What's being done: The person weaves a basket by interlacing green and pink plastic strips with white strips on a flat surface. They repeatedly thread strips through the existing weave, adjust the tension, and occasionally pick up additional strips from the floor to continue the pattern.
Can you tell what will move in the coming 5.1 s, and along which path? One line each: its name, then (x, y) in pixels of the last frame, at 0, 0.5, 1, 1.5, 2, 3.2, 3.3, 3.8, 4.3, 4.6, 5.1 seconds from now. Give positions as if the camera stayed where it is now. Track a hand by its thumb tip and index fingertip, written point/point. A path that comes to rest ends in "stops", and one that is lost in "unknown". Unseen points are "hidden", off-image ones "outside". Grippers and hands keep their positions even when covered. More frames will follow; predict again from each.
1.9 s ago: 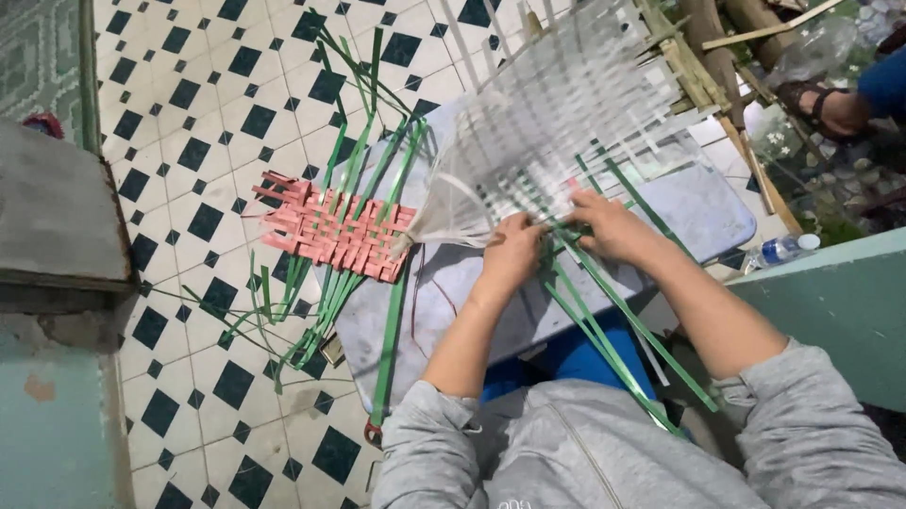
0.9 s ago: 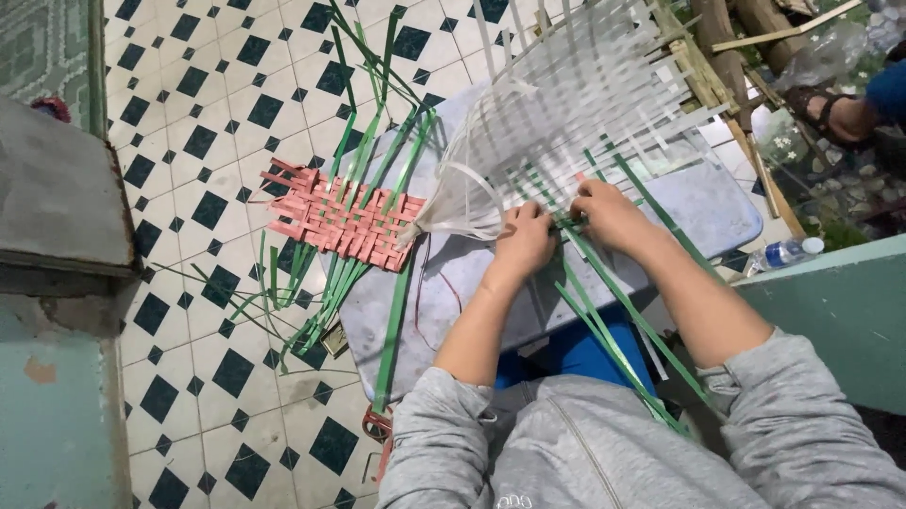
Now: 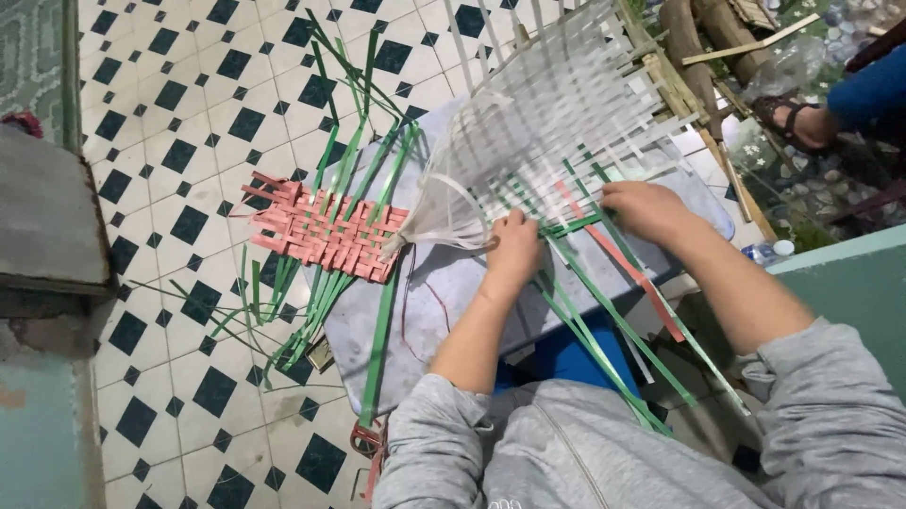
left hand: (535, 242)/(530, 233) (560, 215)/(555, 211) (575, 210)/(572, 209) (574, 214)/(571, 209) (545, 229)/(546, 230) (533, 219)/(534, 216) (533, 218)/(533, 217) (536, 229)/(537, 230) (573, 211)/(573, 211) (571, 210)/(568, 209) (559, 206)/(558, 208)
right hand: (615, 220)/(601, 209) (615, 207)/(610, 210) (609, 202)/(612, 215) (610, 200)/(616, 214) (609, 215)/(614, 220) (609, 208)/(614, 209) (610, 207)/(614, 208) (616, 199)/(610, 194) (612, 210)/(608, 207) stops

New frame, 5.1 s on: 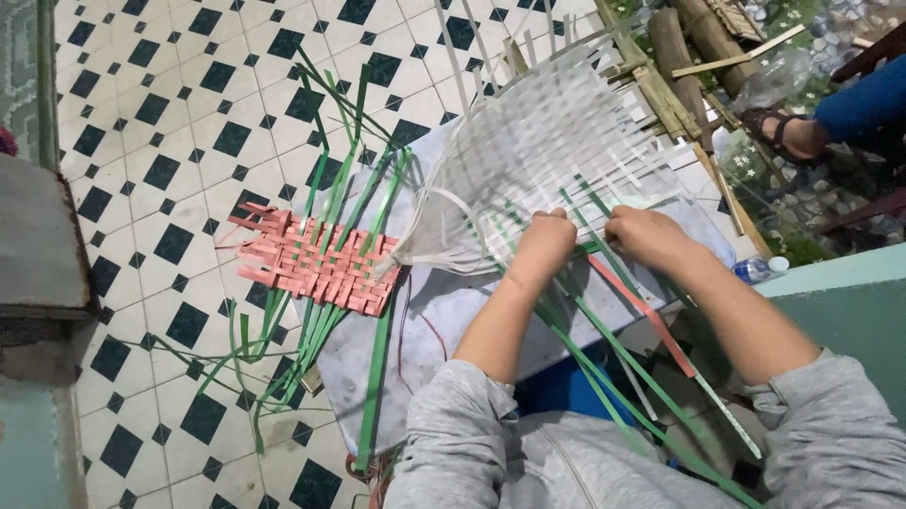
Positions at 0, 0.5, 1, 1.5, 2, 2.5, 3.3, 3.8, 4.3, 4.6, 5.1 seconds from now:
left hand: (561, 241)/(559, 242) (567, 238)/(564, 240) (564, 244)/(564, 234) (522, 307)/(522, 295) (521, 314)/(521, 303) (496, 269)/(498, 276) (488, 284)/(488, 281) (497, 277)/(498, 270) (500, 277)/(498, 274) (442, 281)/(438, 272) (421, 272)/(411, 243)
right hand: (614, 247)/(613, 242) (611, 244)/(615, 241) (627, 252)/(623, 241) (584, 281)/(580, 268) (562, 276)/(545, 250) (561, 273)/(547, 252) (548, 271)/(539, 256) (521, 292)/(520, 282) (523, 294)/(513, 279) (524, 292)/(515, 277) (531, 284)/(521, 266)

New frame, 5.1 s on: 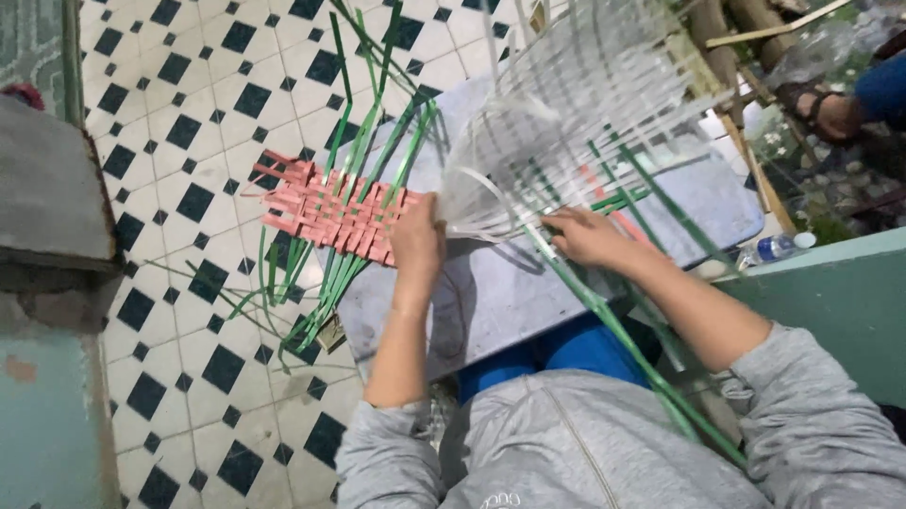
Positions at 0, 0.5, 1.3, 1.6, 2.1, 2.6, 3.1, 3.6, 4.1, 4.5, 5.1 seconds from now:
white woven plastic strip panel: (572, 116) (560, 130) (566, 132) (563, 143) stops
left hand: (441, 226)/(433, 196) (439, 259)/(431, 234) (527, 240)/(531, 231) (536, 249)/(538, 249) (545, 270)/(543, 257) (550, 279)/(553, 270) (561, 267)/(563, 257) (569, 277)/(569, 259) (571, 277)/(564, 257) (571, 277)/(564, 259) (562, 264)/(561, 258)
right hand: (550, 242)/(541, 224) (559, 264)/(545, 247) (563, 272)/(555, 257) (577, 290)/(571, 282) (580, 311)/(576, 292) (594, 288)/(589, 276) (608, 310)/(604, 290) (609, 307)/(605, 287) (594, 299)/(593, 278) (588, 298)/(593, 282) (589, 295)/(592, 292)

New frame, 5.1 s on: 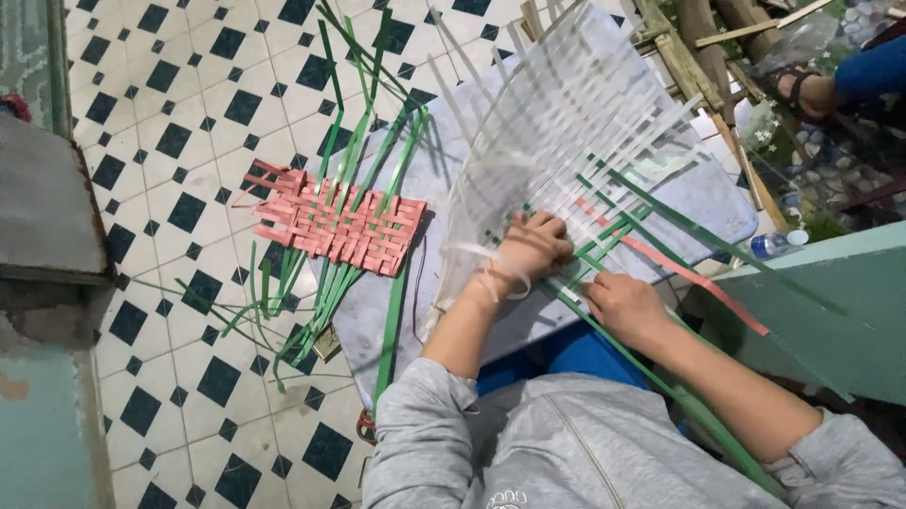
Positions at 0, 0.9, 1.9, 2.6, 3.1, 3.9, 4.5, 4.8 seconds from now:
left hand: (559, 265)/(558, 259) (551, 258)/(550, 256) (553, 258)/(551, 258) (543, 250)/(547, 247) (555, 275)/(557, 262) (513, 258)/(518, 253) (591, 313)/(570, 285) (591, 316)/(569, 281)
right hand: (588, 296)/(590, 294) (584, 295)/(585, 283) (580, 295)/(583, 287) (589, 303)/(584, 286) (596, 302)/(588, 286) (601, 316)/(587, 290) (596, 316)/(583, 289) (596, 311)/(586, 293)

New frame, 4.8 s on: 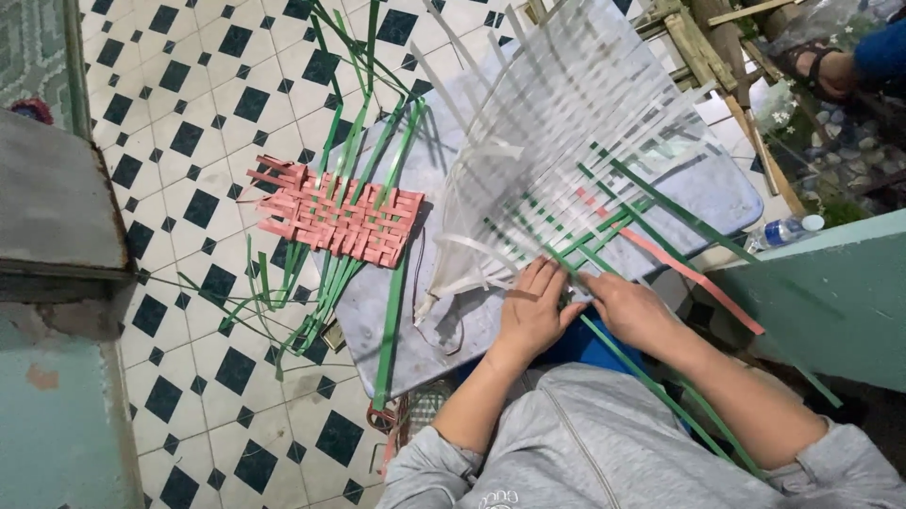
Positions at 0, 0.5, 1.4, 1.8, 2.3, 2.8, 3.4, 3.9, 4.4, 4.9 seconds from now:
left hand: (588, 306)/(566, 270) (584, 301)/(563, 272) (589, 309)/(574, 278) (579, 290)/(576, 285) (487, 315)/(489, 302) (377, 212)/(374, 201) (385, 278)/(374, 265) (396, 307)/(392, 298) (366, 334)/(363, 325) (372, 326)/(367, 322)
right hand: (595, 300)/(585, 282) (594, 296)/(581, 274) (611, 307)/(608, 290) (611, 283)/(616, 273) (613, 287)/(610, 263) (608, 320)/(591, 290) (585, 350)/(567, 321) (598, 349)/(578, 319) (614, 346)/(592, 306) (510, 385)/(489, 359)

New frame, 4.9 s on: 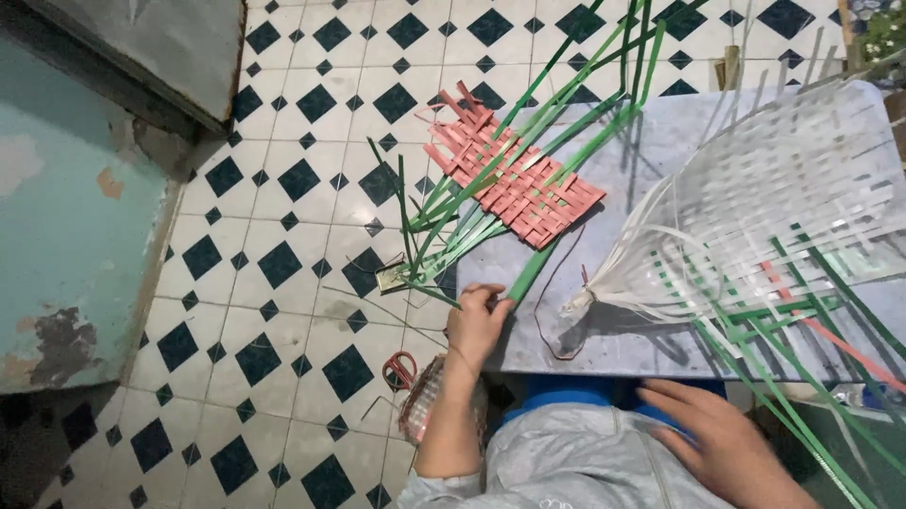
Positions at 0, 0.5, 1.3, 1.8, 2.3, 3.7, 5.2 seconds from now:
bundle of green plastic strips: (524, 163) (519, 166) (524, 160) (527, 169) (527, 167) (525, 166) (533, 180)
left hand: (510, 302)/(502, 295) (473, 298)/(470, 296) (464, 298)/(459, 294) (431, 299)/(413, 292) (433, 287)/(422, 281) (422, 281)/(414, 277) (413, 292)/(404, 292)
right hand: (654, 431)/(643, 395) (556, 388)/(535, 368) (502, 242)/(499, 236) (511, 226)/(509, 226) (518, 240)/(510, 225) (520, 255)/(506, 217) (522, 257)/(510, 233)

